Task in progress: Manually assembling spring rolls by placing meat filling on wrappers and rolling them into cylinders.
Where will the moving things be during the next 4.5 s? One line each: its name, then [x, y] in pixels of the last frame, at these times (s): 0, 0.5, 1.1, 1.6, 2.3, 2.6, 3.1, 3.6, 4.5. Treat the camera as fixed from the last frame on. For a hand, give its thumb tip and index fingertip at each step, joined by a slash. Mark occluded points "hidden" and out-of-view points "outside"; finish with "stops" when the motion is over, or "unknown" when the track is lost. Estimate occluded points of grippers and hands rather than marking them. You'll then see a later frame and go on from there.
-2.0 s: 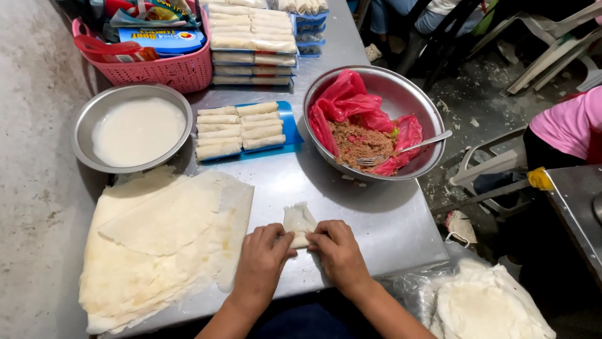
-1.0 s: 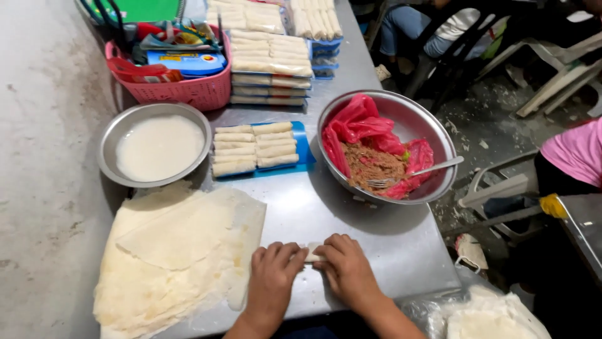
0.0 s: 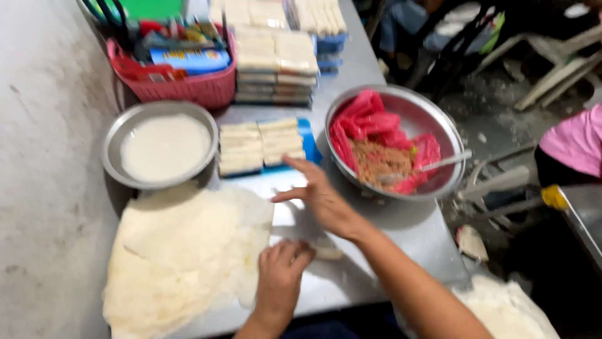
single spring roll: [322, 251] [324, 258] [325, 249] [321, 228] [357, 212] [394, 203] [345, 240] [336, 248] [323, 252]
blue plastic tray: [271, 147] [271, 147] [271, 147] [271, 147] [271, 150] [284, 193] [313, 233] [310, 226] [310, 226]
batch of spring rolls: [261, 145] [261, 145] [261, 145] [261, 145] [262, 148] [273, 189] [303, 230] [302, 218] [302, 223]
left hand: [310, 263]/[313, 253] [310, 269]/[316, 262] [313, 251]/[317, 244] [304, 240]/[297, 210] [266, 177]/[272, 174] [281, 216]/[283, 218] [323, 264]/[332, 219] [326, 237]/[330, 211] [307, 232]/[307, 234]
right hand: [310, 189]/[276, 189] [329, 247]/[310, 244] [328, 246]/[326, 239] [333, 235]/[332, 225] [370, 221]/[370, 208] [410, 211]/[413, 206] [362, 243]/[354, 233] [352, 248]/[352, 246] [330, 231]/[327, 226]

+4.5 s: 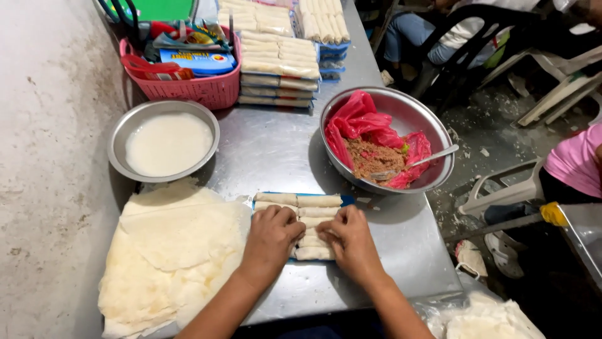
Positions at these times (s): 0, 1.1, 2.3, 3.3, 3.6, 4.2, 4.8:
single spring roll: [315, 253] [319, 257] [311, 258] [379, 270] [381, 280] [379, 277] [375, 271]
blue plastic tray: [304, 228] [307, 231] [302, 230] [375, 247] [374, 252] [378, 250] [372, 245]
batch of spring rolls: [296, 223] [297, 229] [293, 229] [365, 240] [367, 245] [372, 243] [365, 237]
blue printed plastic pouch: hidden hidden [186, 35] [261, 226] [274, 180] [277, 177] [272, 172]
left hand: [300, 233]/[300, 235] [287, 273]/[293, 210] [154, 24]/[155, 27] [311, 234]/[308, 215] [326, 221]/[328, 218] [354, 238]/[360, 230] [298, 223]/[301, 214]
right hand: [323, 233]/[321, 228] [296, 240]/[295, 189] [311, 280]/[291, 201] [365, 287]/[377, 221] [370, 231]/[372, 216] [369, 229]/[365, 207] [364, 305]/[382, 220]

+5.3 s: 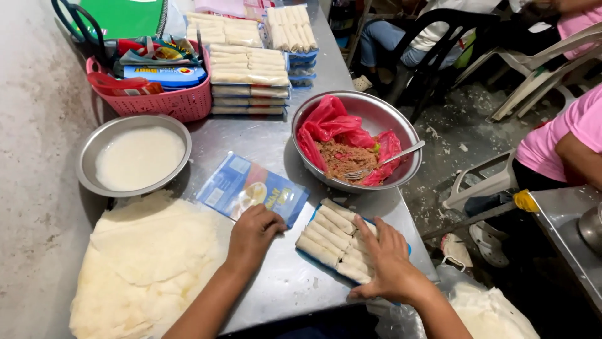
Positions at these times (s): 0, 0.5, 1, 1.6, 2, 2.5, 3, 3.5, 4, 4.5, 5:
single spring roll: [356, 274] [364, 275] [365, 277] [348, 293] [340, 293] [335, 286] [326, 279] [323, 282] [295, 285] [286, 269] [319, 261]
blue plastic tray: [350, 246] [349, 256] [356, 256] [338, 269] [329, 268] [324, 262] [313, 256] [305, 257] [293, 256] [296, 242] [311, 235]
batch of spring rolls: [345, 240] [346, 251] [351, 252] [334, 264] [325, 262] [321, 257] [307, 251] [300, 251] [286, 245] [289, 232] [299, 231]
blue printed plastic pouch: [252, 192] [260, 198] [270, 213] [274, 218] [271, 221] [276, 219] [276, 227] [277, 238] [277, 239] [284, 227] [298, 232]
left hand: [284, 226]/[282, 227] [281, 226]/[279, 228] [295, 249]/[301, 241] [310, 230]/[306, 230] [308, 234]/[308, 236] [300, 254]/[292, 238] [289, 257]/[298, 232] [292, 263]/[300, 237] [252, 240]/[283, 220] [290, 262]/[319, 245] [302, 285]/[296, 274]
right hand: [351, 296]/[357, 217] [362, 293]/[360, 226] [368, 293]/[371, 234] [349, 308]/[358, 249] [334, 304]/[348, 249] [328, 299]/[345, 246] [316, 291]/[333, 238] [312, 297]/[335, 238] [319, 291]/[354, 230] [323, 285]/[317, 266] [356, 233]/[350, 223]

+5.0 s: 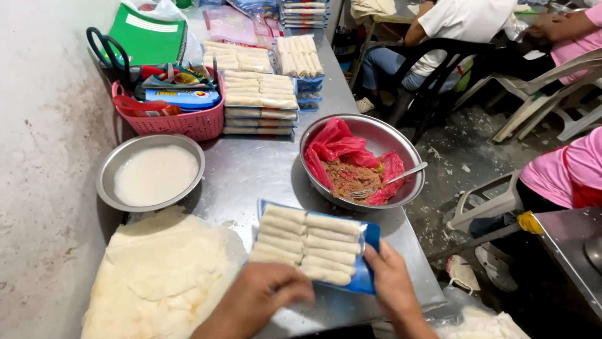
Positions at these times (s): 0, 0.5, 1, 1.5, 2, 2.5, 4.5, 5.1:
blue plastic tray: [317, 249] [319, 222] [331, 227] [328, 231] [332, 234] [471, 201] [335, 256] [227, 175]
batch of spring rolls: [306, 245] [321, 236] [316, 246] [317, 248] [309, 255] [328, 248] [267, 58] [267, 58]
blue printed plastic pouch: [306, 245] [321, 241] [317, 254] [319, 257] [310, 260] [328, 251] [265, 58] [265, 58]
thin round spring roll wrapper: [167, 262] [167, 262] [167, 262] [167, 262] [167, 262] [167, 262] hidden [153, 266]
left hand: [310, 296]/[304, 285] [325, 240]/[317, 219] [324, 246]/[319, 216] [325, 245]/[319, 224] [331, 261]/[324, 230] [337, 256]/[331, 225] [254, 85]/[238, 53] [207, 273]/[202, 267]
right hand: [362, 248]/[355, 238] [351, 215]/[333, 204] [327, 248]/[306, 243] [345, 234]/[331, 228] [326, 257]/[313, 249] [552, 166]/[559, 156] [380, 261]/[391, 244] [276, 230]/[288, 195]

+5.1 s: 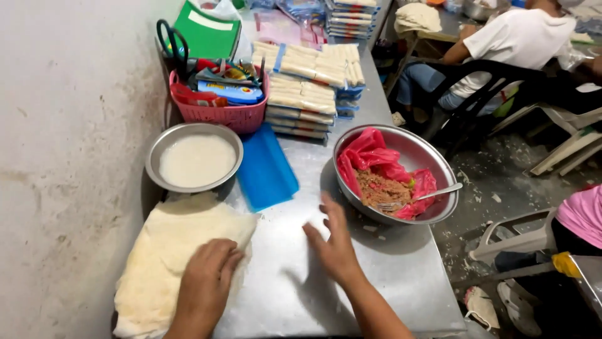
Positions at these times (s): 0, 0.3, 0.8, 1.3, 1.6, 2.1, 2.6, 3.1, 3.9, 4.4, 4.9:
thin round spring roll wrapper: [196, 241] [306, 269] [324, 241] [321, 252] stops
metal fork: [419, 199] [419, 199] [419, 199] [412, 196] [420, 174] [400, 181] [415, 187] [347, 281] [369, 276] [341, 284] [366, 282]
portion of meat filling: hidden hidden hidden hidden hidden hidden [391, 178] [318, 277] [328, 274] [311, 281] [315, 281]
left hand: [240, 256]/[236, 249] [303, 236]/[304, 223] [314, 294]/[314, 278] [297, 294]/[295, 276] [295, 290]/[293, 273] [297, 288]/[297, 272] [300, 285]/[301, 269] [310, 296]/[307, 293] [306, 295]/[304, 292] [302, 301]/[301, 297] [292, 283]/[301, 270]
right hand: [307, 225]/[321, 195] [336, 262]/[345, 252] [356, 282]/[347, 281] [430, 195]/[424, 196] [430, 180]/[420, 173] [403, 183]/[399, 181] [429, 197]/[418, 187] [374, 289]/[356, 279] [393, 277]/[381, 273] [368, 290]/[353, 283] [392, 285]/[380, 281]

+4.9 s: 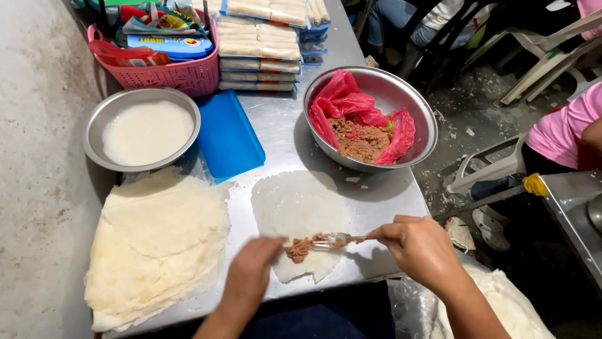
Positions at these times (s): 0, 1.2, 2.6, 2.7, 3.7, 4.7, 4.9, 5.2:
thin round spring roll wrapper: [301, 224] [301, 224] [301, 224] [301, 224] [291, 205] [287, 199] [290, 218] [306, 216]
metal fork: [354, 239] [345, 221] [391, 138] [398, 140] [409, 150] stops
portion of meat filling: [302, 248] [295, 233] [297, 233] [297, 233] hidden hidden hidden hidden
left hand: [278, 253]/[286, 239] [284, 252]/[276, 206] [287, 254]/[275, 212] [287, 256]/[276, 224] [286, 229]/[286, 218] [276, 226]/[273, 204] [263, 244]/[263, 230] [289, 234]/[292, 233]
right hand: [380, 238]/[368, 236] [372, 215]/[358, 216] [424, 153]/[400, 149] [421, 143]/[403, 148] [298, 236]/[298, 234] [292, 212]/[289, 208] [302, 232]/[280, 236] [299, 245]/[298, 239]

